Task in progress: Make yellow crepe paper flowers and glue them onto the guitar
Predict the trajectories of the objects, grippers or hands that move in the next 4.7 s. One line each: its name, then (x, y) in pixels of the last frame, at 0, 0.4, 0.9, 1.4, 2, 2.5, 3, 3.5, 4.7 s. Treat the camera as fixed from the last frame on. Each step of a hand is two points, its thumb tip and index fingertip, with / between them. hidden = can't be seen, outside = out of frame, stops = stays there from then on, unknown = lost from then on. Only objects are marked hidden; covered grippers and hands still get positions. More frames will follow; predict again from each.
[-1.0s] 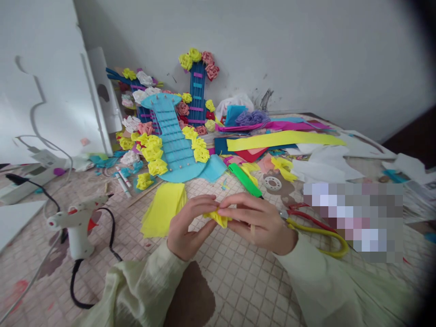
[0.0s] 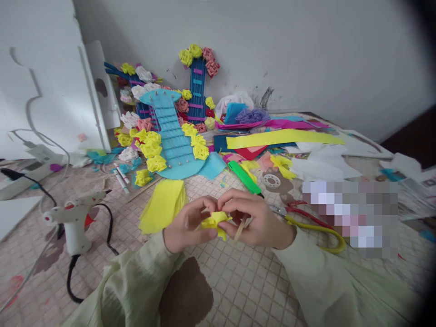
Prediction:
yellow crepe paper flower: (217, 223) (217, 232) (219, 223) (217, 228) (214, 216) (215, 216) (211, 213) (211, 213) (212, 221)
thin wooden stick: (240, 230) (246, 231) (233, 209) (246, 225) (246, 220) (246, 218) (247, 209) (233, 210) (218, 206)
left hand: (220, 234)/(216, 220) (216, 215)/(212, 221) (213, 209)/(210, 215) (220, 224)/(217, 205) (219, 216)/(216, 211) (219, 214)/(217, 209) (213, 210)/(213, 210) (213, 208)/(214, 209) (212, 206)/(216, 206)
right hand: (221, 228)/(222, 223) (222, 231)/(223, 219) (225, 218)/(218, 197) (223, 223)/(212, 203) (225, 218)/(213, 199) (224, 215)/(214, 199) (231, 205)/(225, 210) (222, 210)/(223, 204) (229, 209)/(210, 210)

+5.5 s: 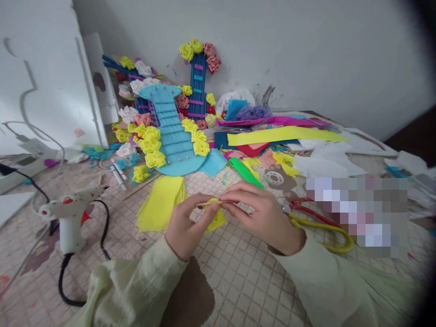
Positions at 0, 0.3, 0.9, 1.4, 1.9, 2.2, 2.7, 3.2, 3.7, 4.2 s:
yellow crepe paper flower: (216, 215) (215, 217) (216, 217) (221, 219) (223, 224) (220, 217) (216, 207) stops
thin wooden stick: (217, 203) (214, 202) (217, 204) (218, 203) (218, 205) (220, 203) (221, 204) (223, 205) stops
left hand: (217, 205)/(220, 202) (216, 205)/(220, 204) (218, 207)/(221, 203) (219, 210)/(224, 202) (222, 212)/(218, 191) (216, 207)/(214, 189) (215, 206)/(212, 187) (217, 207)/(215, 190) stops

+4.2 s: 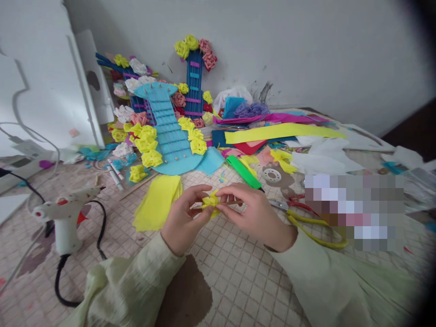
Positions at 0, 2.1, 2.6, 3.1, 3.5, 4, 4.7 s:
thin wooden stick: (222, 204) (232, 202) (233, 200) stops
white hot glue gun: (66, 213) (68, 215) outside (139, 286) (184, 264) stops
left hand: (214, 207)/(212, 191) (85, 228)/(67, 244) (23, 250)/(50, 256) (157, 270)/(163, 259) (162, 270)/(178, 257) (160, 270)/(175, 259) (160, 269)/(173, 262)
right hand: (220, 207)/(216, 197) (226, 200)/(221, 203) stops

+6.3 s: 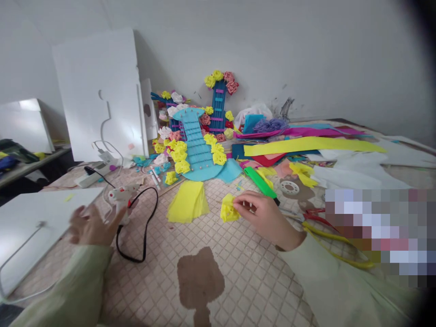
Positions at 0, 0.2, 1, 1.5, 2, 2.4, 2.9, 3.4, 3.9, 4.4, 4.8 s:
yellow crepe paper flower: (229, 209) (228, 208) (227, 212) (223, 215) (222, 213) (223, 213) (224, 214) (217, 208) (226, 220) stops
thin wooden stick: (245, 204) (244, 203) (238, 208) (229, 213) (230, 214) (233, 217) (234, 217) (237, 207) (234, 213) (233, 212) (237, 214)
right hand: (238, 203)/(234, 207) (237, 204)/(234, 207) (234, 211)/(230, 212) (233, 213)/(228, 214) (231, 216)/(228, 214) (231, 219)/(230, 216) (232, 219)/(232, 216) (242, 208)/(243, 207) (233, 215)/(230, 207) (234, 213)/(224, 216) (233, 214)/(224, 212)

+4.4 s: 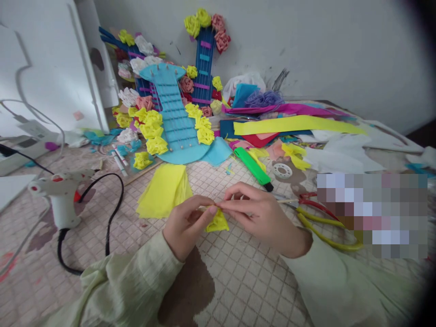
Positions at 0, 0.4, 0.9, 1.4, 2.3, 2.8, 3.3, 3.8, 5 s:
thin wooden stick: (225, 205) (231, 207) (221, 207) (221, 207) (220, 208) (220, 209) (217, 208) (218, 209) (238, 206)

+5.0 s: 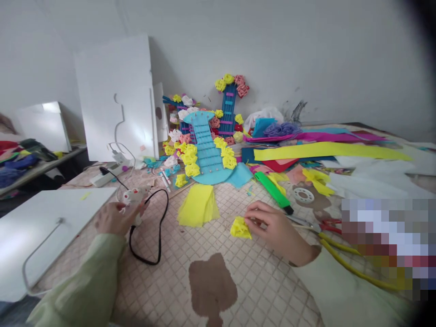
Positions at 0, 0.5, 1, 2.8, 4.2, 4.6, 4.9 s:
white hot glue gun: hidden hidden (209, 258) (230, 263) (191, 230) (139, 190) (140, 196)

